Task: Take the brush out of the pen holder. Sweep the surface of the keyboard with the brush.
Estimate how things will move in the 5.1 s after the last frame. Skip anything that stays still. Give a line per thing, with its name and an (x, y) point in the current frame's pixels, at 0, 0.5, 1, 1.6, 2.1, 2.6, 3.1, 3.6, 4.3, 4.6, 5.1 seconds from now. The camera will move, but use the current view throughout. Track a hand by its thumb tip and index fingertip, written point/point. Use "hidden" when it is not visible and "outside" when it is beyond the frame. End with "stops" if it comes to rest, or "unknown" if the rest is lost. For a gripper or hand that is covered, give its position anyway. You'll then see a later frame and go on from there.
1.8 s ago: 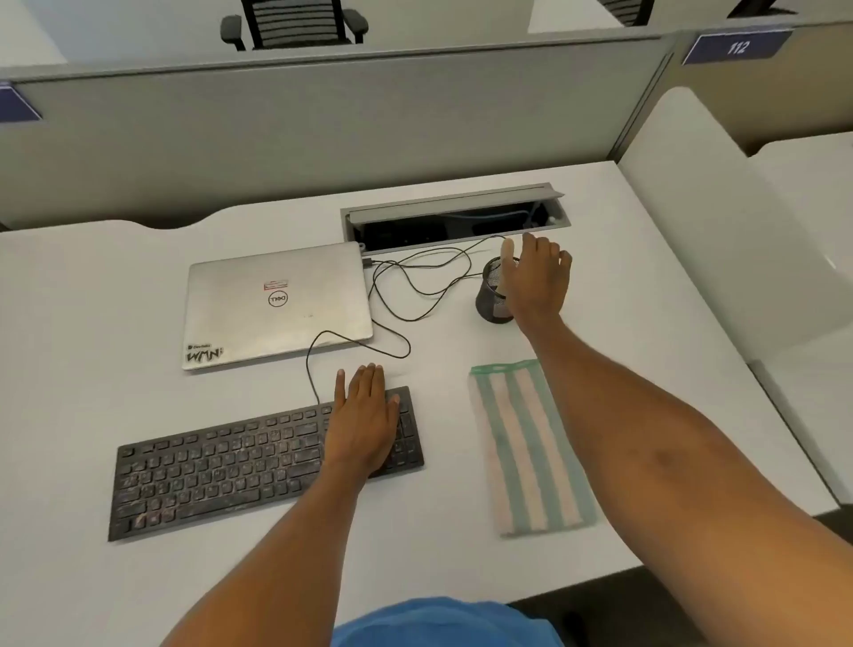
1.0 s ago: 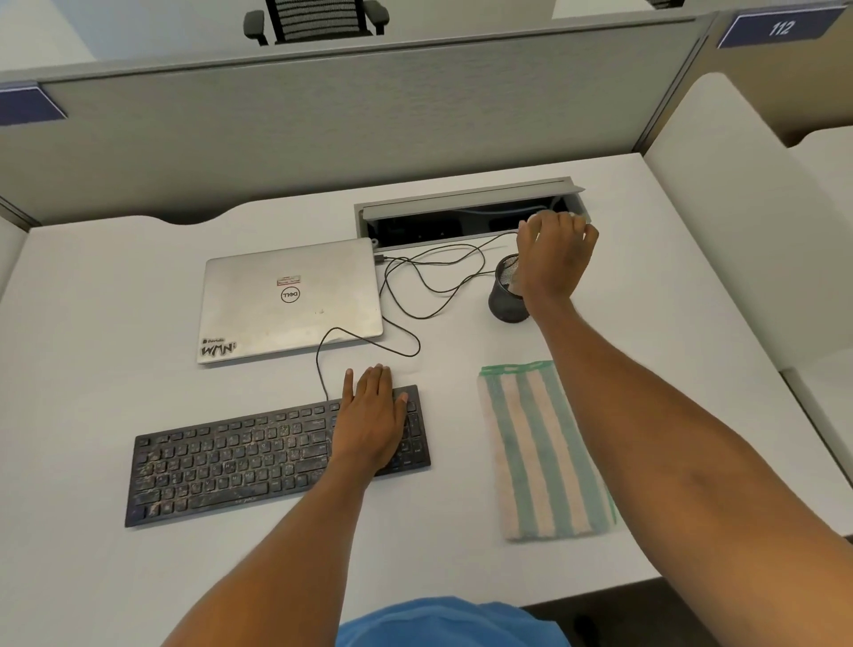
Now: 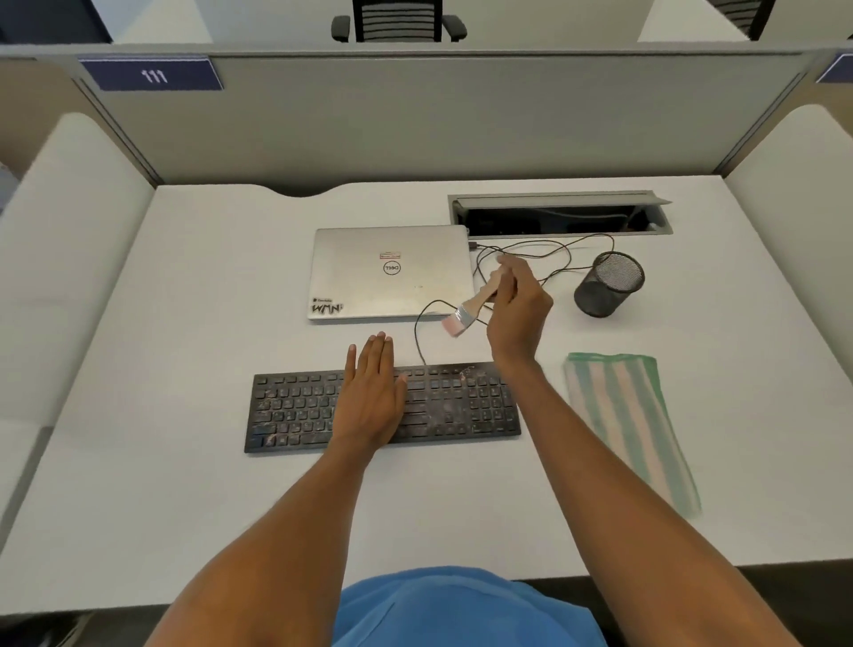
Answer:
small paintbrush with wooden handle and pink bristles: (475, 303) (377, 330) (289, 358) (248, 377) (231, 374) (242, 376) (236, 377) (234, 372) (246, 368) stops
left hand: (399, 373)/(385, 342) (279, 383)/(269, 353) (222, 408)/(214, 374) (224, 434)/(217, 399) stops
right hand: (514, 271)/(502, 257) (389, 308)/(407, 280) (299, 346)/(302, 339) (262, 372)/(251, 366) (242, 366)/(233, 365) (254, 367)/(240, 370) (248, 368)/(241, 375) (245, 360)/(248, 379) (258, 352)/(261, 371) (257, 356)/(258, 377) (261, 360)/(263, 376)

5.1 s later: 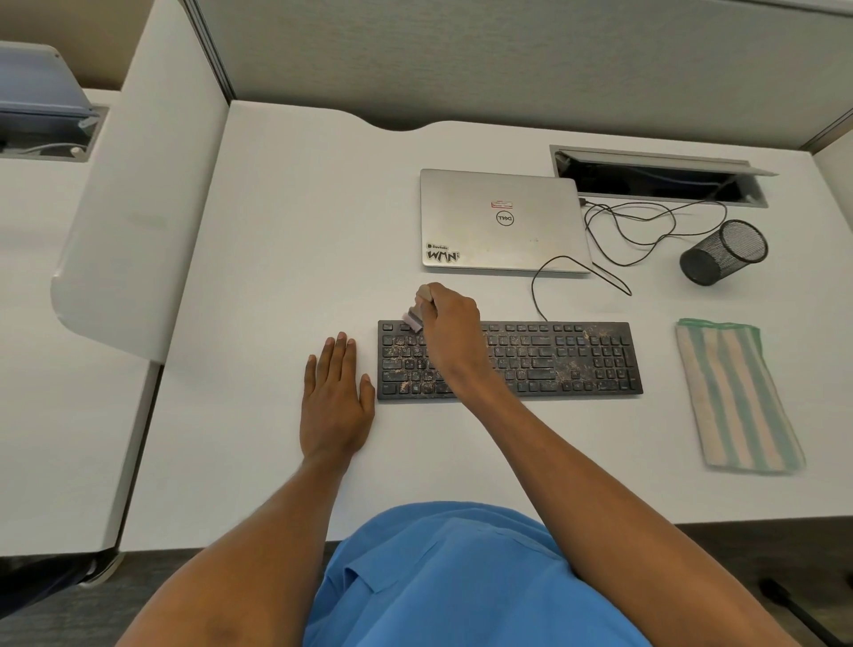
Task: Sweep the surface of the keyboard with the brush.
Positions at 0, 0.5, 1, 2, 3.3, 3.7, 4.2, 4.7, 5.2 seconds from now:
small paintbrush with wooden handle and pink bristles: (417, 312) (389, 317) (404, 319) (388, 333) (396, 323) (401, 330) (407, 337) (404, 334) (397, 339)
right hand: (431, 304)/(431, 321) (399, 311)/(392, 321) (407, 315)/(392, 320) (400, 330)/(390, 336) (404, 320)/(396, 329) (411, 322)/(406, 330) (416, 326)/(409, 335) (404, 328)/(404, 337) (404, 324)/(395, 331)

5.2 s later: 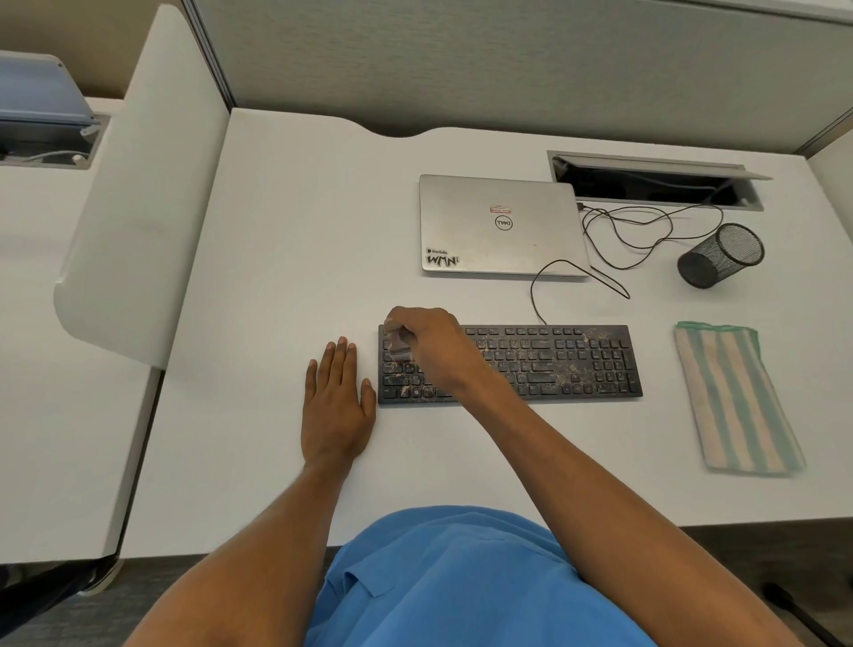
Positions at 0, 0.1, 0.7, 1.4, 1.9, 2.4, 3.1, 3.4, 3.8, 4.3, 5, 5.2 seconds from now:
small paintbrush with wooden handle and pink bristles: (397, 343) (396, 333) (400, 336) (415, 356) (390, 342) (404, 334) (381, 348) (396, 352) (405, 329) (411, 330) (410, 345) (417, 347)
right hand: (404, 328)/(395, 336) (407, 319)/(397, 325) (411, 324)/(401, 333) (409, 325)/(419, 349) (393, 330)/(397, 349) (411, 325)/(413, 346) (378, 349)/(387, 362) (396, 348)/(404, 365) (410, 320)/(416, 342) (418, 318)/(423, 343) (414, 327)/(421, 353) (422, 320)/(428, 346)

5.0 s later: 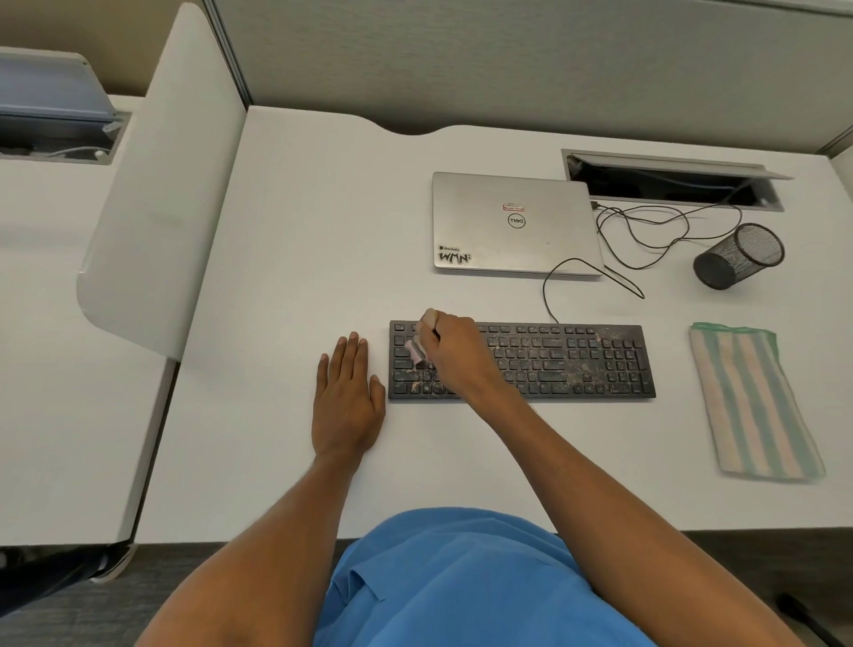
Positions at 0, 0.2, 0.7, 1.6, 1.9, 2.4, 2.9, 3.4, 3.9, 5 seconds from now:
small paintbrush with wooden handle and pink bristles: (421, 340) (429, 342) (426, 349) (433, 329) (434, 339) (400, 334) (397, 321) (405, 321) (419, 315) (416, 334)
right hand: (426, 322)/(433, 349) (434, 315)/(439, 342) (429, 321)/(435, 348) (438, 316)/(445, 340) (438, 316)/(445, 344) (408, 334)/(402, 347) (401, 316)/(393, 327) (416, 317)/(401, 324) (420, 300)/(425, 318) (423, 320)/(428, 345)

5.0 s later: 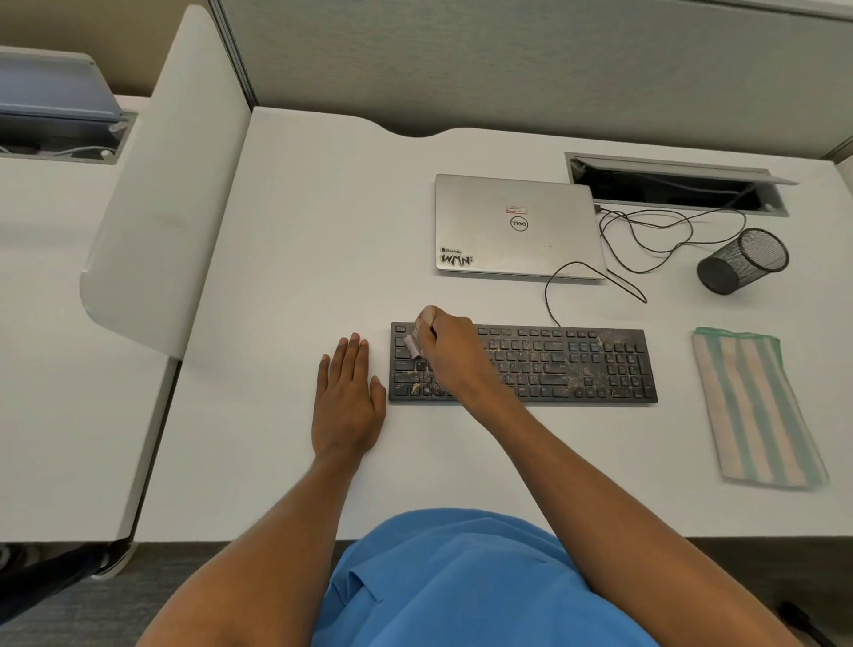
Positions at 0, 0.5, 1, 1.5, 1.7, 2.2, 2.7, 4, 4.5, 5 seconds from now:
small paintbrush with wooden handle and pink bristles: (417, 336) (422, 341) (401, 350) (394, 352) (397, 349) (385, 357) (399, 359) (414, 372) (422, 370) (430, 371)
right hand: (424, 322)/(429, 348) (428, 325)/(433, 349) (401, 336)/(405, 355) (401, 352)/(392, 359) (406, 346)/(405, 360) (392, 360)/(388, 368) (404, 343)/(409, 363) (427, 350)/(426, 374) (430, 369)/(408, 376) (433, 362)/(423, 376)

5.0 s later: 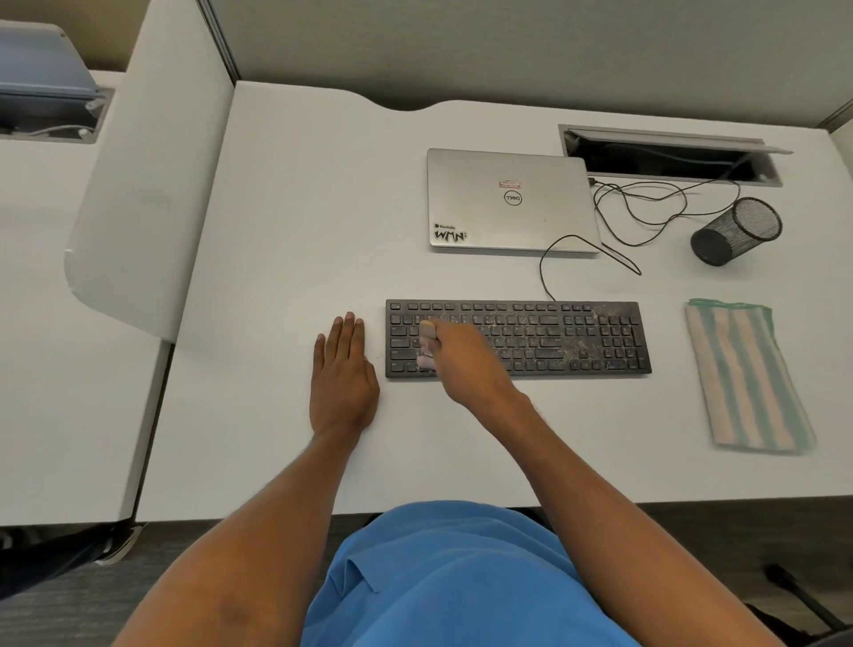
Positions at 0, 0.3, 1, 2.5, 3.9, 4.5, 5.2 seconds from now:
small paintbrush with wooden handle and pink bristles: (426, 345) (415, 344) (433, 346) (421, 309) (415, 310) (431, 311) (431, 306)
right hand: (430, 337)/(419, 350) (417, 331)/(426, 353) (444, 324)/(445, 351) (423, 303)/(425, 318) (416, 296)/(423, 316) (441, 291)/(444, 318) (439, 293)/(443, 316)

